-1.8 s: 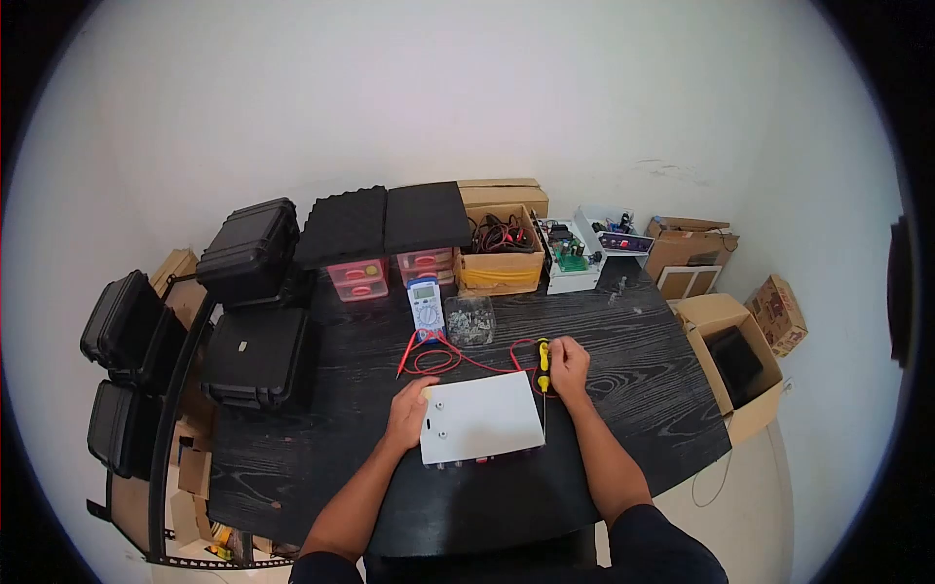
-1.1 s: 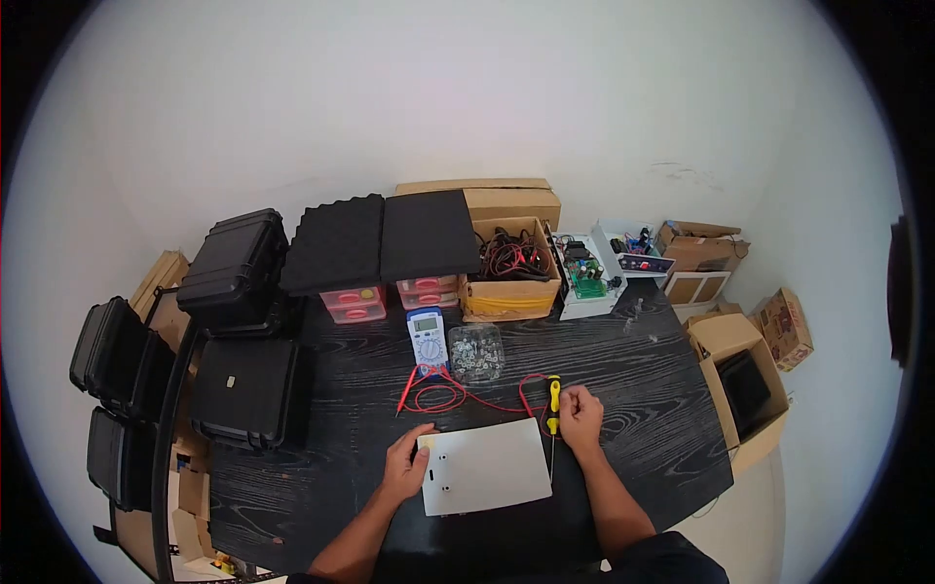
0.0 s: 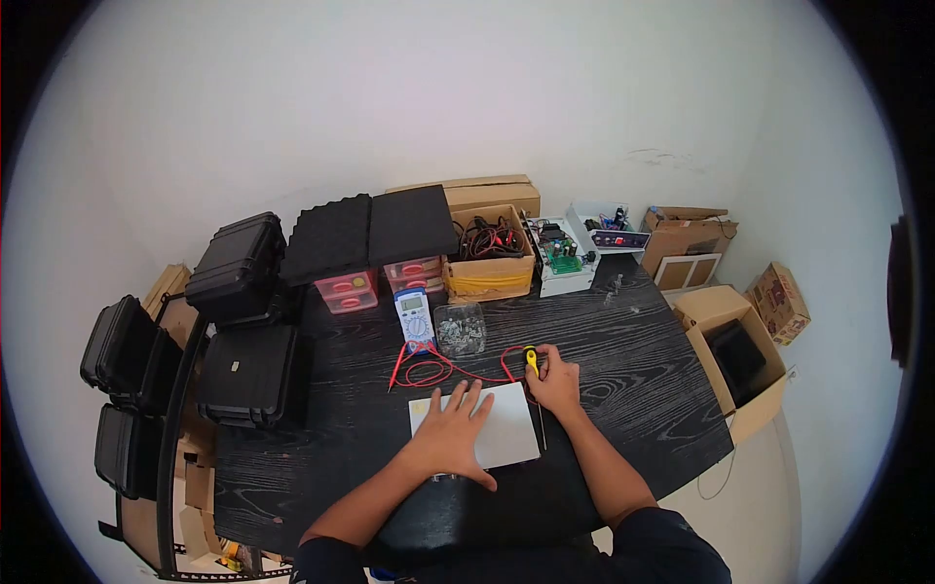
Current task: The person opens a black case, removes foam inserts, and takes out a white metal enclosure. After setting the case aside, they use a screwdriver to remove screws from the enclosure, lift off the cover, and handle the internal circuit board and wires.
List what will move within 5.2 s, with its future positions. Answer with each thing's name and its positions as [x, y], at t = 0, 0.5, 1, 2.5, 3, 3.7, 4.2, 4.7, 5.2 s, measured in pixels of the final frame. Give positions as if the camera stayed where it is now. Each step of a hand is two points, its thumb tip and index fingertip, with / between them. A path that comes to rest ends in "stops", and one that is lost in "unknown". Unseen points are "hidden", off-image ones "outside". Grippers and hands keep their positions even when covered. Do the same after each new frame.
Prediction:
white metal enclosure: [475, 428] [491, 394] [467, 383] [483, 379] stops
yellow and black screwdriver: [535, 378] [535, 378] [536, 379] [571, 350] [564, 348] [540, 349] [532, 347] stops
small dark screw: hidden [535, 425] [535, 425] [494, 411] stops
left hand: [490, 477]/[488, 393] [490, 452]/[470, 352] [478, 441]/[435, 349] [497, 421]/[506, 390] [496, 420]/[507, 390] [497, 421]/[505, 387] [498, 420]/[504, 386] [500, 422]/[502, 416] [502, 422]/[502, 419]
right hand: [528, 369]/[538, 352] [529, 370]/[537, 353] [525, 376]/[536, 354] [590, 363]/[607, 291] [586, 362]/[585, 298] [521, 374]/[542, 309] [533, 371]/[514, 331] [540, 358]/[507, 335] [544, 359]/[510, 336]

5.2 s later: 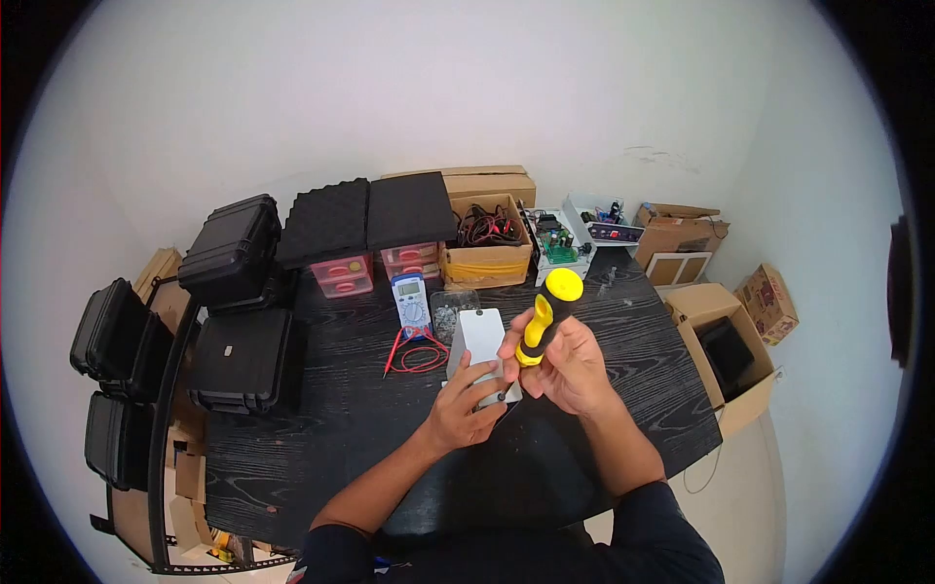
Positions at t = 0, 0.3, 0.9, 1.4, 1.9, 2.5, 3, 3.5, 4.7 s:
yellow and black screwdriver: [539, 331] [546, 340] [548, 325] [545, 335] [545, 328] [542, 326] [549, 334] [554, 330] [558, 324]
right hand: [555, 342]/[519, 319] [551, 356]/[527, 331] [556, 341]/[539, 300] [546, 350]/[531, 305] [550, 347]/[532, 299] [545, 354]/[529, 305] [550, 356]/[526, 311] [548, 354]/[523, 307] [559, 342]/[532, 299]

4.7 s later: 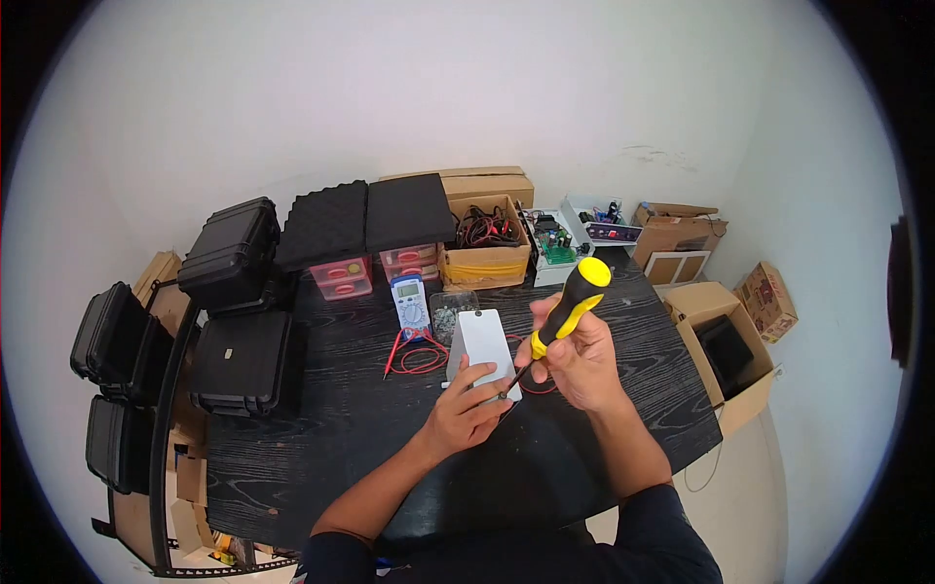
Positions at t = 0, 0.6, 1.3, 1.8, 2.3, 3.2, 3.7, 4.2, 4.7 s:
yellow and black screwdriver: [557, 324] [553, 322] [558, 328] [565, 322] [525, 239] [496, 236] [487, 237] [487, 235] [495, 230]
left hand: [497, 408]/[509, 402] [499, 409]/[511, 400] [497, 415]/[517, 400] [499, 415]/[516, 399] [446, 325]/[456, 312] [471, 335]/[469, 317] [476, 345]/[474, 323] [472, 345]/[475, 322] [467, 347]/[476, 319]
right hand: [558, 342]/[531, 299] [555, 342]/[535, 293] [567, 344]/[534, 301] [571, 341]/[545, 284] [527, 243]/[524, 206] [494, 244]/[489, 218] [489, 243]/[482, 216] [490, 239]/[482, 213] [494, 232]/[484, 210]

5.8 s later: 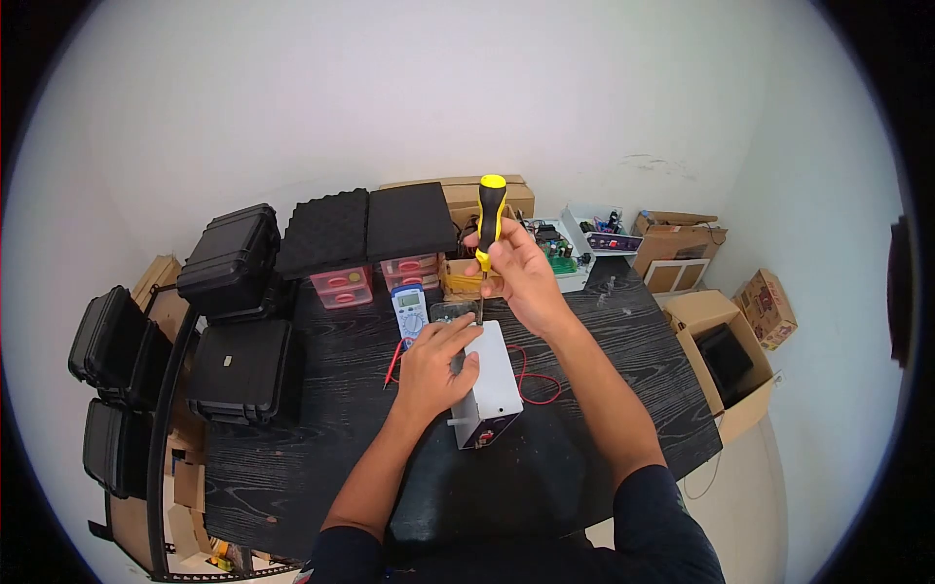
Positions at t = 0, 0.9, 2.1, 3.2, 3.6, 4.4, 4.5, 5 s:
yellow and black screwdriver: [488, 238] [489, 237] [490, 235] [492, 235] [493, 235] [548, 235] [551, 254] [552, 362]
left hand: [473, 356]/[478, 331] [471, 357]/[477, 330] [472, 357]/[477, 330] [471, 357]/[483, 326] [470, 357]/[484, 325] [449, 342]/[458, 307] [437, 336]/[449, 308] [442, 345]/[447, 323]
right hand: [493, 241]/[479, 223] [486, 243]/[476, 227] [488, 242]/[482, 228] [497, 239]/[485, 219] [499, 242]/[489, 215] [554, 229]/[551, 210] [555, 247]/[555, 230] [541, 364]/[548, 342]

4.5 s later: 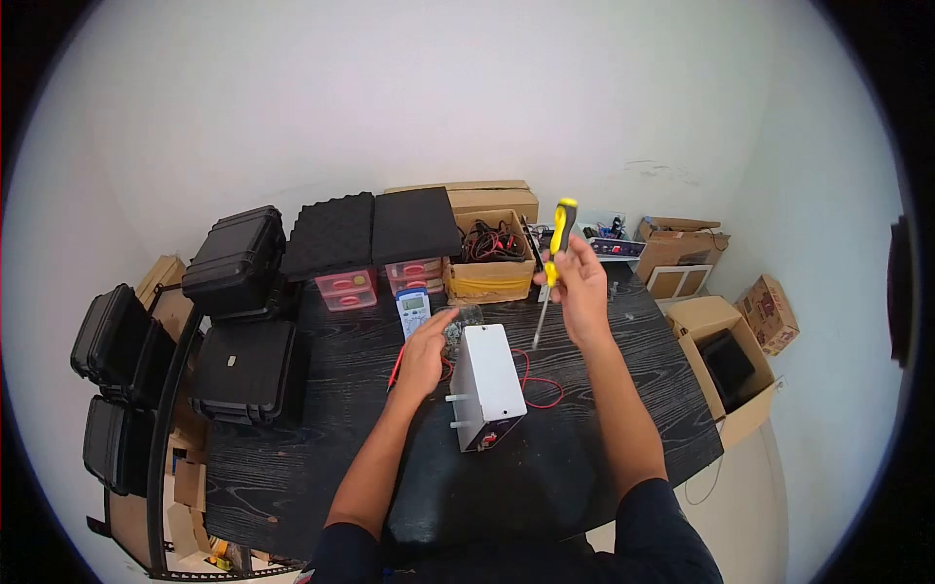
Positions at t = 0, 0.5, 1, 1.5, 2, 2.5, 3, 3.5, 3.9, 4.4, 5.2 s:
white metal enclosure: [486, 385] [486, 385] [488, 385] [479, 409] [456, 425] [451, 426] [452, 409] [464, 394] stops
yellow and black screwdriver: [555, 258] [554, 365] [560, 368] [558, 371] [558, 371] [558, 371] [558, 371] [558, 371] [558, 371] [561, 351] [533, 361]
left hand: [441, 338]/[454, 311] [446, 348]/[451, 326] [478, 452]/[447, 356] [470, 454]/[465, 363] [453, 464]/[453, 380] [452, 427]/[450, 365] [438, 413]/[443, 369] [469, 418]/[489, 391] [471, 417]/[495, 383] [475, 434]/[495, 385] [477, 431]/[494, 386]
right hand: [558, 252]/[558, 235] [544, 368]/[551, 346] [542, 371]/[552, 341] [523, 370]/[518, 353] [488, 398]/[495, 375] [455, 474]/[438, 399] [459, 457]/[447, 374] [474, 454]/[482, 346] [493, 422]/[489, 338] [552, 349]/[558, 332] [541, 376]/[531, 318]

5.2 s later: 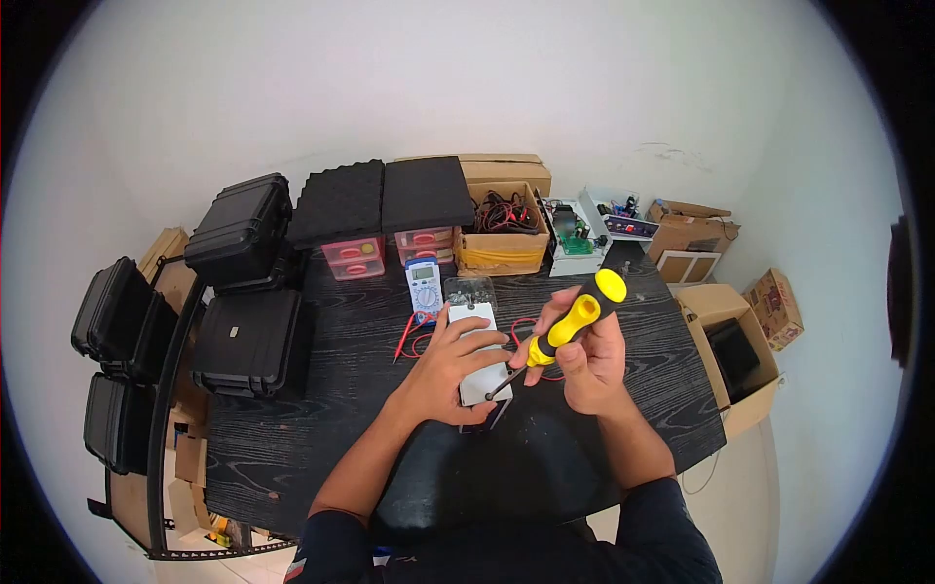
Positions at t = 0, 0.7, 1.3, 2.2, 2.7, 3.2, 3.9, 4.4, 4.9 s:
yellow and black screwdriver: [560, 333] [554, 346] [542, 328] stops
left hand: [487, 407]/[508, 360] [489, 406]/[509, 359] [486, 405]/[483, 406] [484, 406]/[487, 405] stops
right hand: [564, 351]/[554, 289] [567, 360]/[539, 308] [546, 349]/[516, 311] [541, 353]/[509, 306] [539, 340]/[507, 313] [549, 339]/[511, 316] [546, 349]/[504, 324] [550, 335]/[503, 313] [560, 331]/[510, 321]

